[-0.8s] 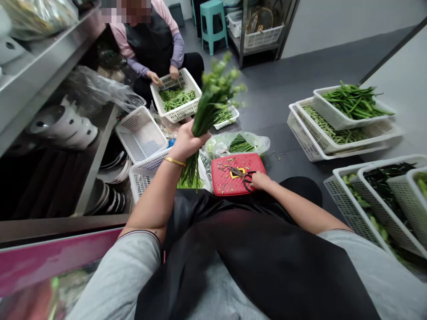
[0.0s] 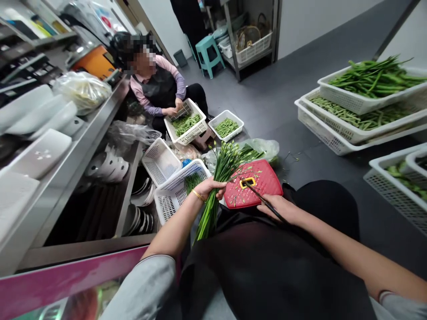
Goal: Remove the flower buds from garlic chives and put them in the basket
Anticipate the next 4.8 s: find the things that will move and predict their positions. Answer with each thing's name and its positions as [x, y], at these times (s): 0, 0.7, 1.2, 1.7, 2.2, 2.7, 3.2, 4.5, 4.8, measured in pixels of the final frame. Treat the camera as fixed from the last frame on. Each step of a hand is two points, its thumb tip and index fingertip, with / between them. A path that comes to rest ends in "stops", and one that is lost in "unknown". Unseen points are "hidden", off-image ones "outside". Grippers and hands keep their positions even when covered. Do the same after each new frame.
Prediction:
bunch of garlic chives: [217, 185] [227, 193] [227, 195] [231, 201] [223, 204] [221, 205] [211, 198] [205, 204] [205, 204]
black-handled scissors: [260, 197] [264, 195] [262, 195] [265, 198] [267, 200] [264, 199] [260, 199] [251, 186] [245, 191]
left hand: [227, 184]/[221, 187] [235, 197]/[236, 199] [240, 201]/[236, 202] [242, 209]/[239, 210] [238, 205]/[235, 207] [238, 209]/[231, 210] [223, 194]/[218, 198] [218, 195]/[219, 192] [219, 195]/[217, 198]
right hand: [256, 207]/[265, 209] [257, 197]/[261, 195] [256, 198]/[261, 202] [259, 200]/[264, 198] [263, 205]/[270, 207] [257, 202]/[262, 207] [265, 212]/[273, 219] [252, 184]/[254, 182] [227, 183]/[226, 185]

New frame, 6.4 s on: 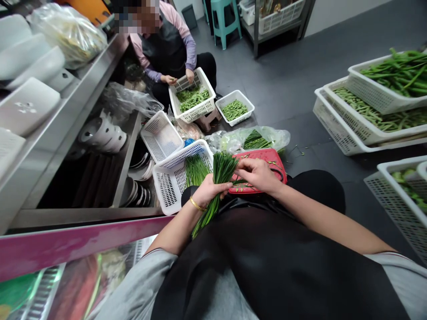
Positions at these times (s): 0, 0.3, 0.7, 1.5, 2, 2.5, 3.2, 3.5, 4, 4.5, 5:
bunch of garlic chives: [216, 189] [217, 190] [217, 188] [221, 192] [224, 191] [226, 194] [213, 190] [183, 167] [207, 158] [216, 148] [191, 145]
left hand: [235, 183]/[231, 182] [235, 191]/[230, 191] [231, 186]/[237, 182] [238, 193]/[223, 199] [239, 194]/[226, 201] [242, 199]/[230, 202] [228, 190]/[221, 193] [187, 155]/[195, 152] [204, 124]/[198, 131] [204, 147]/[219, 133] [197, 148]/[200, 145]
right hand: [236, 170]/[238, 175] [249, 158]/[253, 151] [236, 175]/[236, 173] [252, 158]/[253, 162] [240, 175]/[237, 177] [242, 173]/[240, 173] [262, 146]/[263, 157] [247, 167]/[246, 155] [207, 163]/[205, 162] [221, 167]/[214, 166] [193, 160]/[193, 161]

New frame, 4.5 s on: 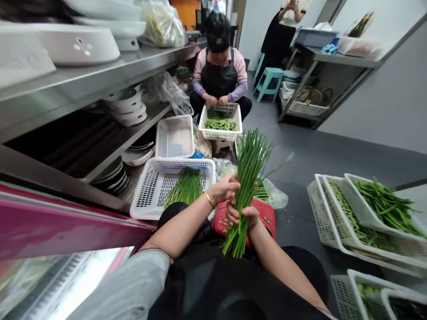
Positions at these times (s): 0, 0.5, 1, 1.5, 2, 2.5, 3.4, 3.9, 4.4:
bunch of garlic chives: [245, 191] [219, 173] [231, 176] [209, 162] [219, 174] [211, 178] [219, 182] stops
left hand: [240, 188]/[250, 178] [227, 182]/[228, 178] [230, 193]/[228, 188] [203, 172]/[203, 171] [208, 180]/[211, 178] [203, 181]/[208, 179] [212, 190]/[215, 187] [211, 193]/[215, 190] [217, 198]/[214, 196]
right hand: [242, 213]/[232, 206] [215, 189]/[208, 186] [274, 181]/[273, 180] [272, 184]/[270, 182] [247, 167]/[245, 165] [244, 178]/[245, 180] [257, 187]/[258, 192] [258, 195]/[256, 196] [263, 189]/[257, 189]

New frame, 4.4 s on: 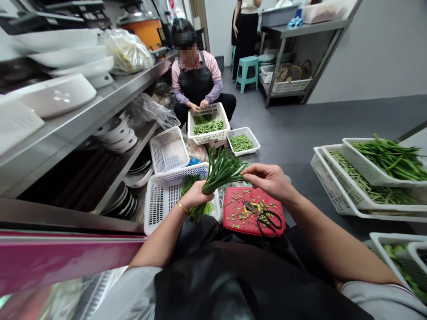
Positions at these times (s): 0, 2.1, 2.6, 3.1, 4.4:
bunch of budded garlic chives: hidden [254, 182] [252, 178] [255, 184] [262, 171]
left hand: [212, 196]/[208, 195] [228, 171]/[229, 173] [245, 181]/[248, 172] [248, 185]/[252, 174] [263, 179]/[260, 184]
right hand: [242, 176]/[240, 179] [263, 186]/[259, 180] unknown

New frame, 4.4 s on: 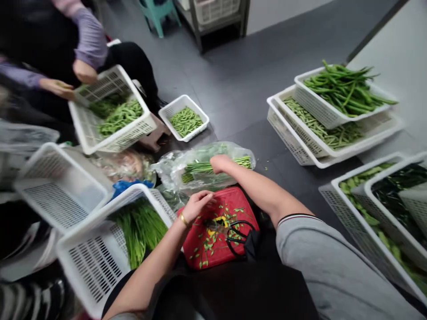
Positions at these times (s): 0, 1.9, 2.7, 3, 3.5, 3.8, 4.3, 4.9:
bunch of budded garlic chives: [217, 165] [171, 223] [177, 266] [122, 317] [195, 243] [181, 241] [151, 279] outside
left hand: [214, 195]/[216, 196] [172, 210]/[184, 203] [163, 252]/[170, 250] outside/[128, 299] [203, 268]/[195, 269] [200, 259]/[191, 266] outside outside
right hand: [210, 171]/[211, 167] [247, 190]/[246, 187] outside outside [182, 257]/[182, 241] unknown

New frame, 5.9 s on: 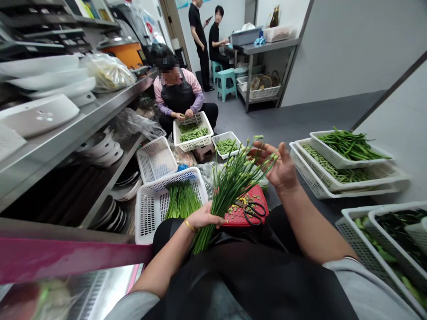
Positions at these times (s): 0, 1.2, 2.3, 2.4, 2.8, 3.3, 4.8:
bunch of budded garlic chives: [221, 200] [208, 196] [194, 186] [192, 186] [188, 184] [187, 181] [193, 195]
few loose garlic chive stalks: hidden hidden hidden [347, 148] [228, 168] [234, 166] [362, 132]
left hand: [226, 224]/[223, 218] [215, 212]/[212, 209] [202, 199]/[201, 195] [201, 196]/[201, 192] [196, 188]/[196, 187] [193, 185]/[194, 185] [203, 210]/[200, 207]

